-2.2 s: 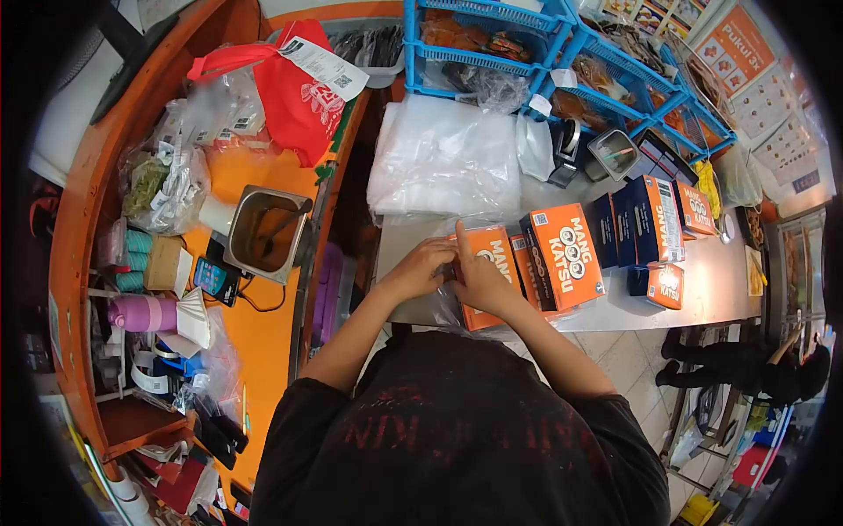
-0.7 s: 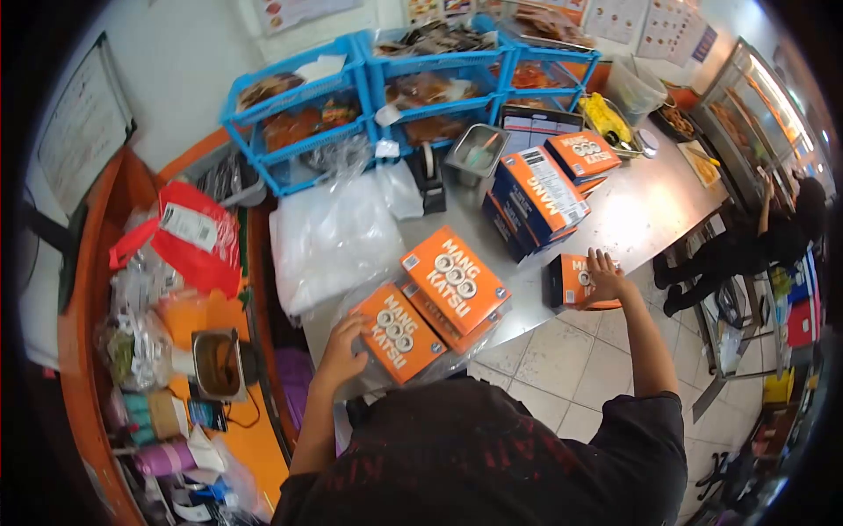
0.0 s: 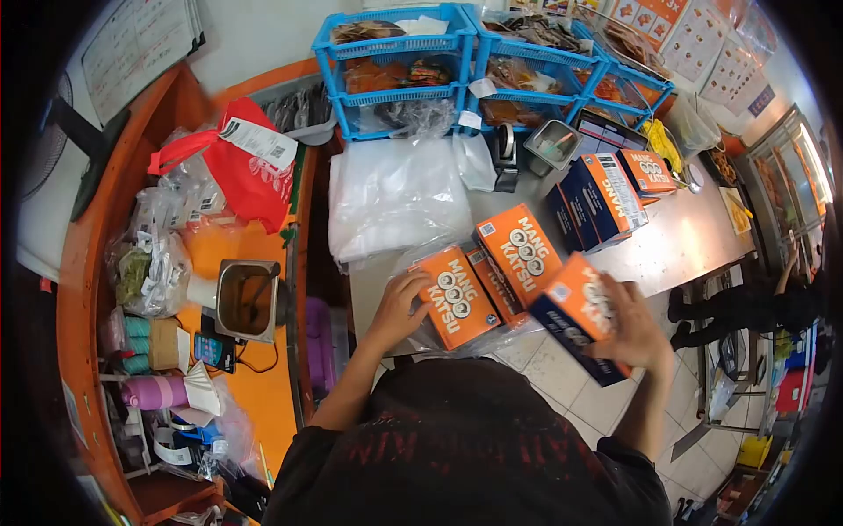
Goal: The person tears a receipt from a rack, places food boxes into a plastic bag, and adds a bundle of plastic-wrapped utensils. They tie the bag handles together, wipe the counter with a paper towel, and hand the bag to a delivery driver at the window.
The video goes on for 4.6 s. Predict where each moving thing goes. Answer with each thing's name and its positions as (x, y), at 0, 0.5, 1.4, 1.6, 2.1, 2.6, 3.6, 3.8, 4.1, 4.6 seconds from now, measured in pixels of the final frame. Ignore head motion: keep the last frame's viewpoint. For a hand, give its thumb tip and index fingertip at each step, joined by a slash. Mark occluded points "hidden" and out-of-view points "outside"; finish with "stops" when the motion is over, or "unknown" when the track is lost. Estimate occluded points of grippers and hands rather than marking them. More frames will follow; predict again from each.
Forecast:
orange Mang Katsu food box: (584, 320) (458, 293) (460, 289) (459, 288) (459, 289) (459, 289) (470, 287) (470, 287) (470, 287) hidden
orange Mang Katsu food box: (647, 171) (647, 171) (647, 171) (647, 171) (647, 171) (647, 171) (676, 189) (651, 199) (470, 273) (468, 281)
left hand: (428, 301)/(430, 286) (434, 289)/(400, 260) (437, 305)/(427, 289) (437, 305)/(426, 290) (439, 307)/(398, 283) (442, 307)/(431, 316) (419, 276)/(422, 289) (460, 281)/(454, 271) (465, 309)/(414, 270) (444, 251)/(434, 208)
right hand: (586, 348)/(606, 273) (503, 252)/(524, 221) (510, 180)/(514, 184) (516, 178)/(515, 177) (425, 301)/(404, 247) (455, 282)/(444, 234) (683, 190)/(689, 200) (664, 204)/(683, 207) (491, 286)/(539, 240) (540, 184)/(535, 185)

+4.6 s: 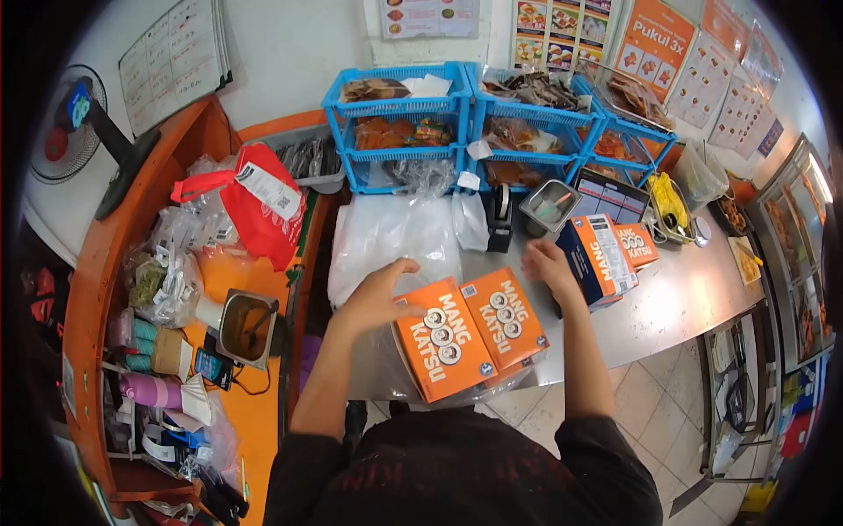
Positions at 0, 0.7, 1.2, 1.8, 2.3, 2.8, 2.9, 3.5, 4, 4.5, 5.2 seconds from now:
orange Mang Katsu food box: (634, 245) (634, 245) (634, 245) (634, 245) (633, 245) (636, 254) (645, 248) (507, 308) (509, 315) (510, 312) (514, 319)
left hand: (418, 309)/(414, 269) (421, 351)/(394, 340) (416, 353)/(379, 333) (420, 355)/(390, 329) (449, 362)/(433, 319) (449, 362)/(431, 319) (449, 363)/(431, 320) (463, 341)/(435, 289) (461, 342)/(436, 291) (458, 343)/(434, 291) (470, 302)/(493, 295)
right hand: (524, 247)/(522, 249) (504, 244)/(510, 243) (413, 338)/(382, 286) (456, 318)/(444, 271) (634, 263)/(621, 225) (626, 261)/(641, 223) (635, 254)/(656, 215) (486, 319)/(538, 267) (522, 257)/(508, 264) (501, 232)/(503, 238) (517, 312)/(510, 246)

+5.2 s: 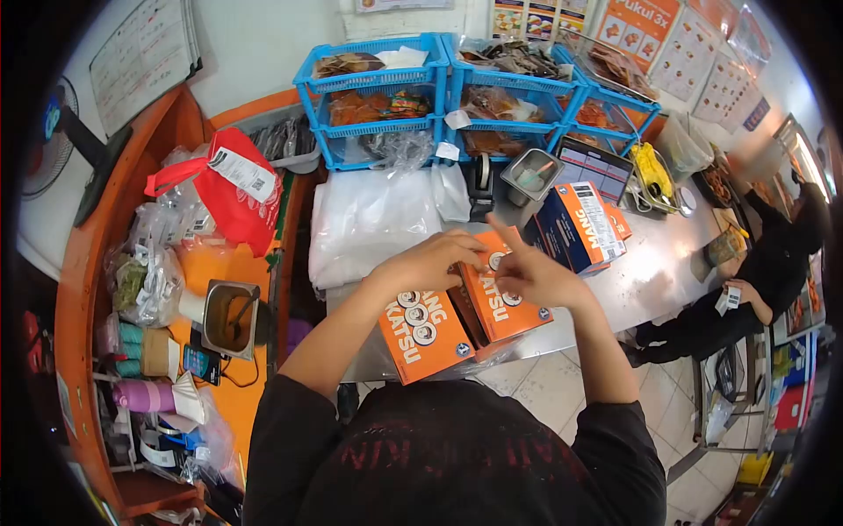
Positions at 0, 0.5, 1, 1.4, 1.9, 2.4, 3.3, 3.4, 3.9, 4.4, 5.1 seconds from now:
orange Mang Katsu food box: (502, 289) (488, 287) (544, 304) stops
orange Mang Katsu food box: (616, 221) (616, 221) (616, 221) (611, 227) (657, 249) (509, 280) (462, 279) (466, 277) (479, 270) (479, 270) (397, 277)
left hand: (455, 274)/(478, 266) (457, 276)/(467, 266) (494, 297)/(513, 268) (514, 331)/(514, 276) (417, 291)/(390, 261) (449, 316)/(432, 285) (490, 322)/(463, 279) (486, 321)/(459, 274) (499, 310)/(492, 284) (506, 309)/(504, 299) (408, 315)/(371, 270)
right hand: (504, 283)/(494, 214) (473, 285)/(496, 224) (647, 213)/(650, 204) (596, 239)/(596, 207) (649, 252)/(672, 227) (503, 306)/(526, 229) (484, 208)/(488, 212) (489, 212)/(494, 216) (551, 289)/(586, 234) (525, 305)/(562, 253) (586, 228)/(616, 201)

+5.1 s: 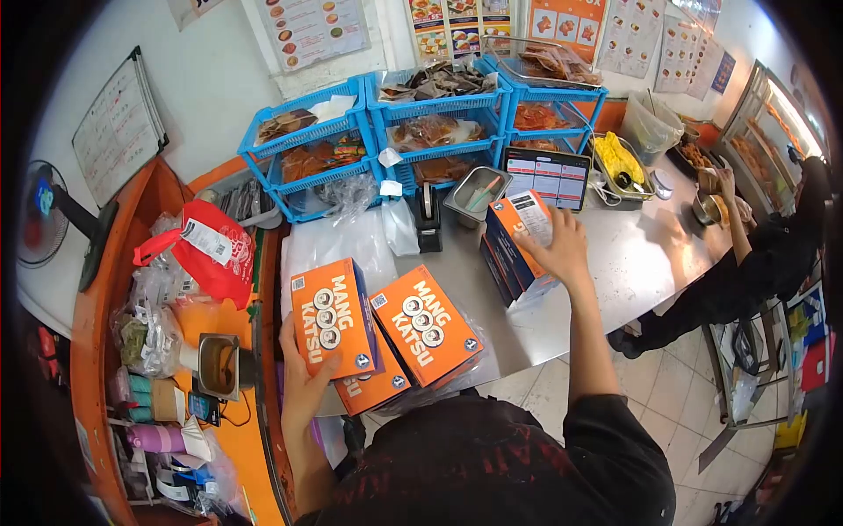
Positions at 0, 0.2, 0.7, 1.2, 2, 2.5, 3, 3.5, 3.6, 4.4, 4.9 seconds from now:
orange Mang Katsu food box: (335, 320) (346, 346) (348, 347) (348, 349) (347, 353) (346, 351) hidden hidden hidden hidden hidden
orange food box with receipt: (527, 233) (524, 231) (598, 263) (588, 276) (588, 276) (588, 276) (588, 276) (550, 254) (504, 255) (417, 290) (417, 290)
orange Mang Katsu food box: (506, 264) (506, 264) (506, 264) (517, 247) (412, 314) (421, 308) (421, 308) (421, 308) (421, 308) hidden hidden
orange Mang Katsu food box: (495, 277) (495, 277) (495, 277) (495, 277) (495, 277) (496, 232) (342, 346) (334, 344) (336, 345) (328, 350) (328, 350)
left hand: (335, 354)/(301, 317) (352, 381)/(316, 340) (332, 359)/(295, 329) (336, 355)/(297, 321) (335, 359)/(301, 326) (332, 356)/(296, 325) (302, 352)/(290, 315) (294, 343)/(315, 318) (301, 344)/(306, 314) (334, 326)/(340, 324) (327, 319)/(332, 320)
right hand: (523, 242)/(553, 206) (516, 255)/(550, 209) (583, 273)/(622, 247) (508, 264)/(543, 220) (431, 312)/(448, 251) (489, 267)/(525, 205) (445, 263)/(475, 223) (551, 281)/(576, 240) (511, 291)/(537, 225) (445, 278)/(440, 277) (458, 272)/(453, 269)

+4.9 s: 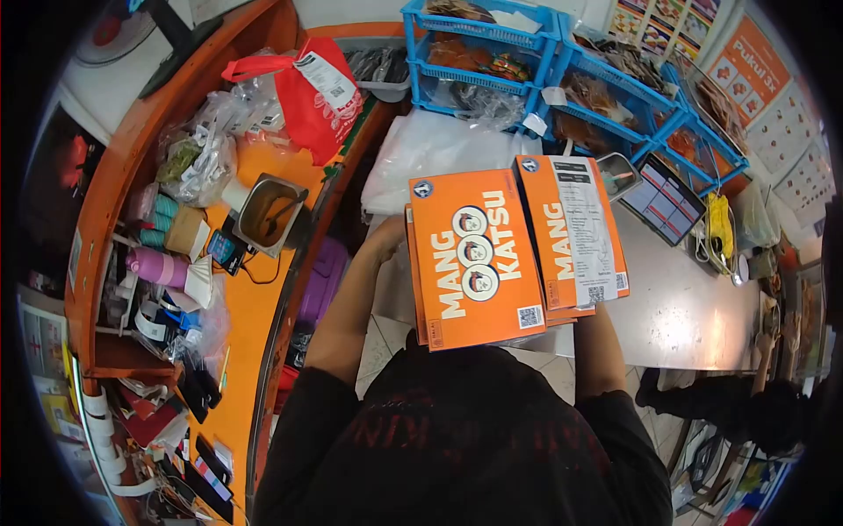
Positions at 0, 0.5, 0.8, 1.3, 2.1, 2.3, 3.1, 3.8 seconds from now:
clear plastic carrier bag: (498, 276) (496, 276) (490, 273) (494, 262) (513, 264) (515, 262) (491, 266) (521, 260)
left hand: (420, 214)/(420, 218) (419, 282)/(423, 274) (415, 321)/(415, 316) (405, 208)/(414, 211) (406, 295)/(401, 264) (387, 272)/(389, 263) (418, 316)/(389, 285) (400, 197)/(385, 198)

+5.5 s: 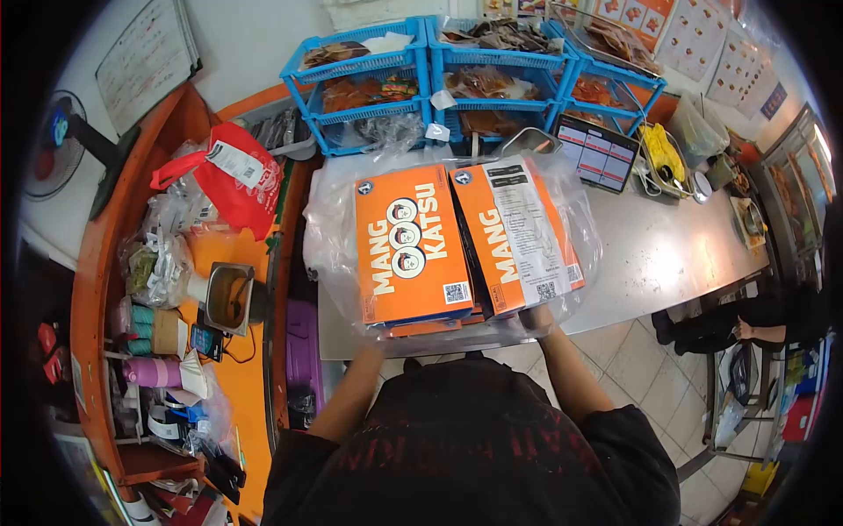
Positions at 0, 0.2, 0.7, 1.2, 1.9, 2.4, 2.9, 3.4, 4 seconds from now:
orange food box with receipt: (516, 233) (520, 230) (518, 235) (516, 246) (510, 241) (496, 225) (478, 235) (554, 236) (589, 225)
orange Mang Katsu food box: (412, 245) (413, 242) (412, 248) (410, 265) (413, 256) (383, 234) (370, 259) (388, 226) (486, 212)
clear plastic carrier bag: (454, 252) (459, 250) (459, 247) (457, 257) (454, 252) (431, 239) (421, 265) (466, 237) (539, 233)
left hand: (382, 291)/(394, 282) (378, 265)/(393, 254) (424, 158)/(450, 165) (466, 176)/(484, 201) (500, 165)/(507, 202) (345, 243)/(387, 207) (328, 232)/(361, 174) (229, 36)/(307, 11) (481, 94)/(496, 101)
right hand: (511, 293)/(510, 276) (539, 269)/(532, 254) (559, 302)/(549, 293) (488, 333)/(489, 308) (487, 350)/(492, 339) (535, 204)/(562, 146) (533, 205)/(557, 120) (665, 8)/(634, 4) (635, 110)/(626, 94)

